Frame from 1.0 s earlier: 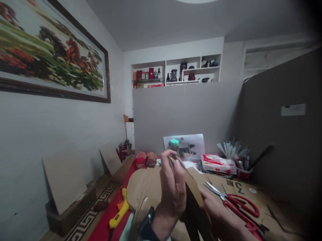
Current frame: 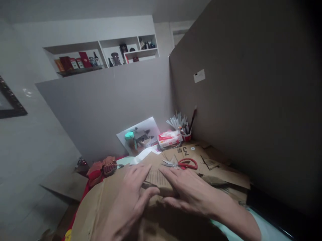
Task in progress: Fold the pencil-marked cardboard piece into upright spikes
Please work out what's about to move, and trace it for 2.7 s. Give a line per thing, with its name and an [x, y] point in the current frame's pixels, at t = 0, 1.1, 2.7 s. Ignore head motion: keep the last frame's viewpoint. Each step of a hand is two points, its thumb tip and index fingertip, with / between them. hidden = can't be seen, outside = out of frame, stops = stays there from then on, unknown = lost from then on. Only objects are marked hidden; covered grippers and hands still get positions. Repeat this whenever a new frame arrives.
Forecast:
scored cardboard piece with three pointed tips: [157, 197] [156, 210] [164, 228]
left hand: [152, 184]/[151, 167] [146, 187]/[142, 169] [157, 191]/[156, 188]
right hand: [163, 201]/[158, 177] [157, 209]/[153, 192] [154, 189]/[154, 184]

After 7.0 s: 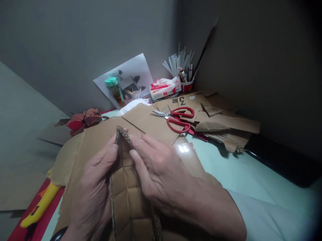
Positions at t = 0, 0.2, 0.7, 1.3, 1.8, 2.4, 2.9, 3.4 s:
scored cardboard piece with three pointed tips: [128, 192] [131, 194] [134, 196] [131, 187] [135, 183] [144, 184] [142, 189] [148, 175]
left hand: [119, 140]/[125, 129] [122, 143]/[129, 131] [123, 142]/[124, 134] [128, 147]/[125, 138] [134, 153]/[129, 137] [142, 159]/[143, 144] [147, 159]/[141, 144] [146, 159]/[148, 150]
right hand: [131, 151]/[124, 153] [134, 151]/[125, 151] [132, 151]/[119, 147] [126, 157]/[112, 149] [134, 151]/[119, 148] [126, 152]/[120, 145] [138, 166]/[136, 165] [133, 147]/[126, 130]

